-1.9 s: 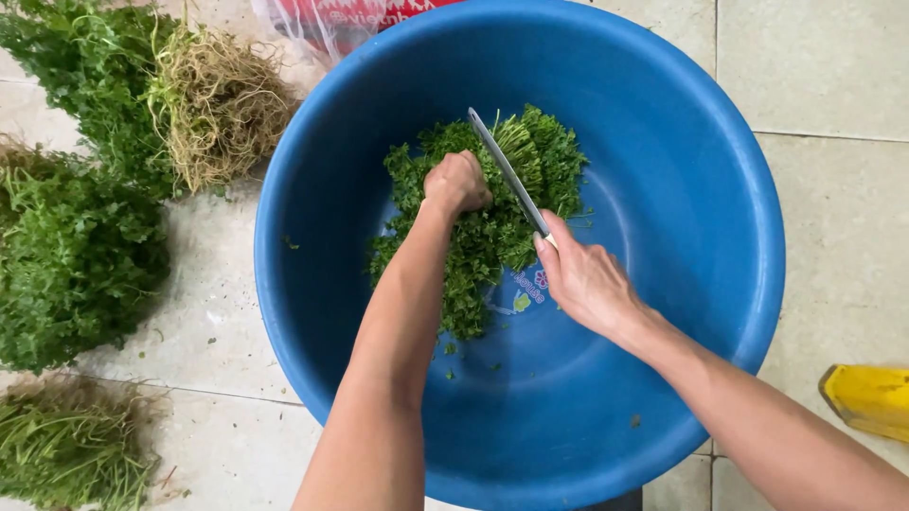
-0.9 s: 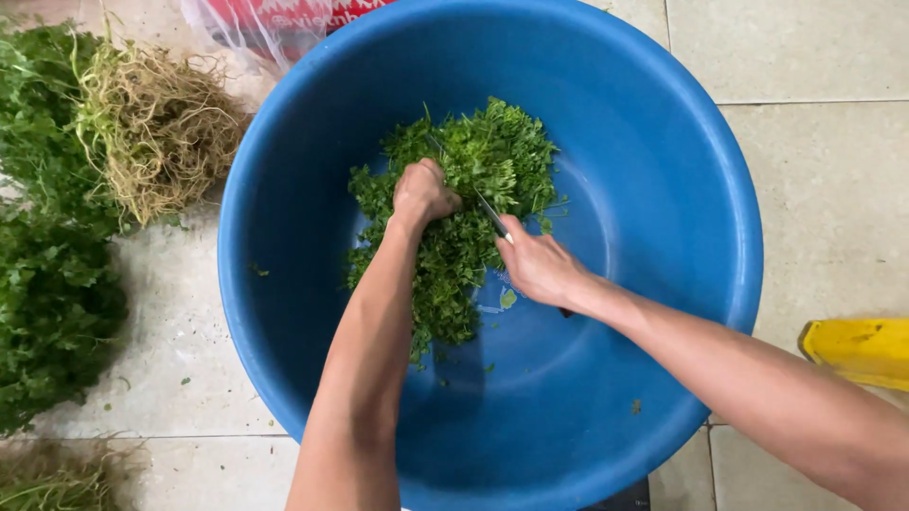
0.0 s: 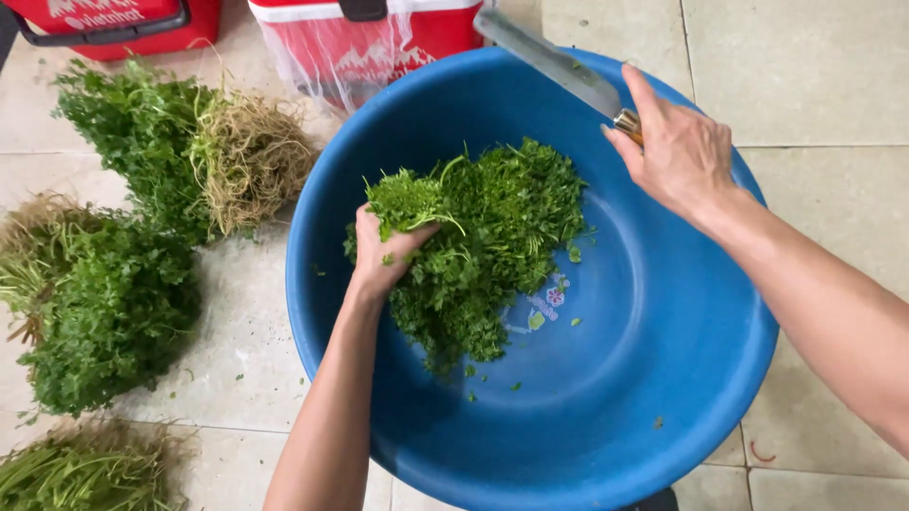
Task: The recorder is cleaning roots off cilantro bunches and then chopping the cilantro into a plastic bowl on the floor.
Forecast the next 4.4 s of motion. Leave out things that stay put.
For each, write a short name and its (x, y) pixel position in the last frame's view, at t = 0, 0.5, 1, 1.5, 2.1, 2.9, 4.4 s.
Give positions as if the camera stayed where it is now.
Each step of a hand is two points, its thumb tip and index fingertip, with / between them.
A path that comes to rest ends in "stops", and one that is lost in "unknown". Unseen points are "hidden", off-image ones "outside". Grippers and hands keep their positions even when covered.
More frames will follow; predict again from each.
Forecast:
knife with wooden handle: (589, 88) (557, 85) (583, 90) (583, 90) (583, 90) (550, 180) (538, 231)
cut cilantro leaves and stems: (419, 220) (428, 228) (502, 231) (524, 233) (521, 199) (511, 201) (514, 212)
left hand: (437, 222)/(430, 200) (447, 234)/(443, 212) (509, 252)/(454, 171) (560, 266)/(519, 200) (541, 224)/(539, 213) (518, 218)/(505, 208) (504, 232)/(490, 223)
right hand: (609, 134)/(629, 67) (587, 117)/(588, 66) (469, 269)/(485, 147) (498, 193)/(500, 134) (502, 149)/(504, 116) (569, 216)/(570, 192) (549, 259)/(549, 242)

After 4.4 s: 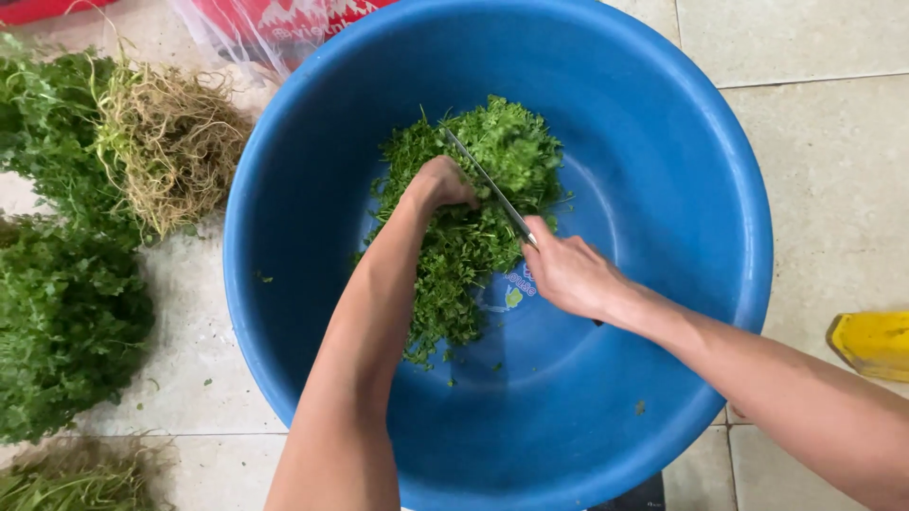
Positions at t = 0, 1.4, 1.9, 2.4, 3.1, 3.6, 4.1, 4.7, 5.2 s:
knife with wooden handle: (508, 210) (615, 174) (794, 93) (745, 190) hidden hidden hidden hidden hidden
cut cilantro leaves and stems: (483, 177) (484, 245) (483, 244) (484, 272) stops
left hand: (473, 204)/(457, 193) (406, 284)/(396, 233) (533, 302)/(580, 250) (406, 364)/(389, 357) (385, 393)/(390, 367) (388, 391)/(394, 358) (468, 407)/(465, 319) (327, 342)/(356, 334) outside
right hand: (523, 246)/(522, 224) (651, 215)/(627, 156) (776, 142)/(794, 141) (741, 230)/(745, 227) (550, 277)/(553, 268) (529, 379)/(526, 372) (489, 372)/(493, 353) (480, 368)/(467, 332) (467, 353)/(458, 321)

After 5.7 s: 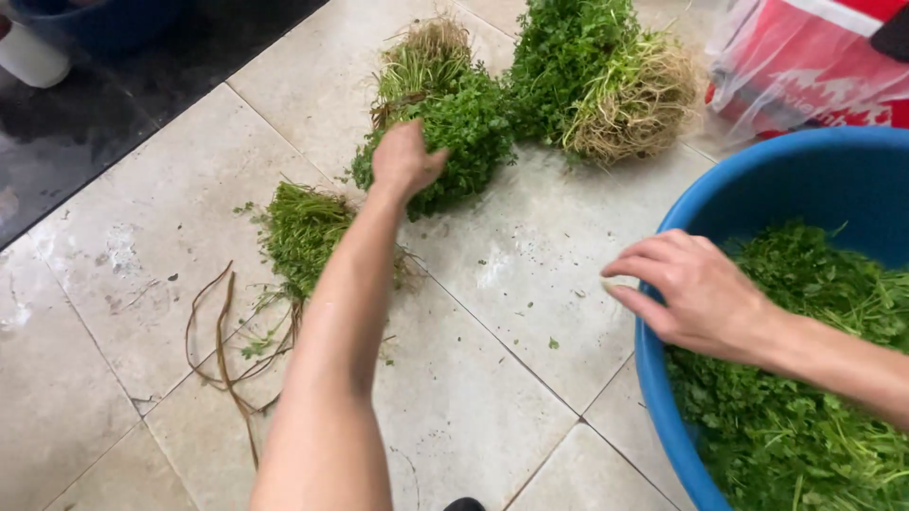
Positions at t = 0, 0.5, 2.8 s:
tied cilantro bunch with roots: (438, 121) (442, 120) (484, 204)
left hand: (448, 155)/(415, 119) (396, 99)/(406, 91) (442, 206)/(438, 205)
right hand: (614, 297)/(610, 278) (575, 264)/(575, 259) (722, 225)/(726, 177)

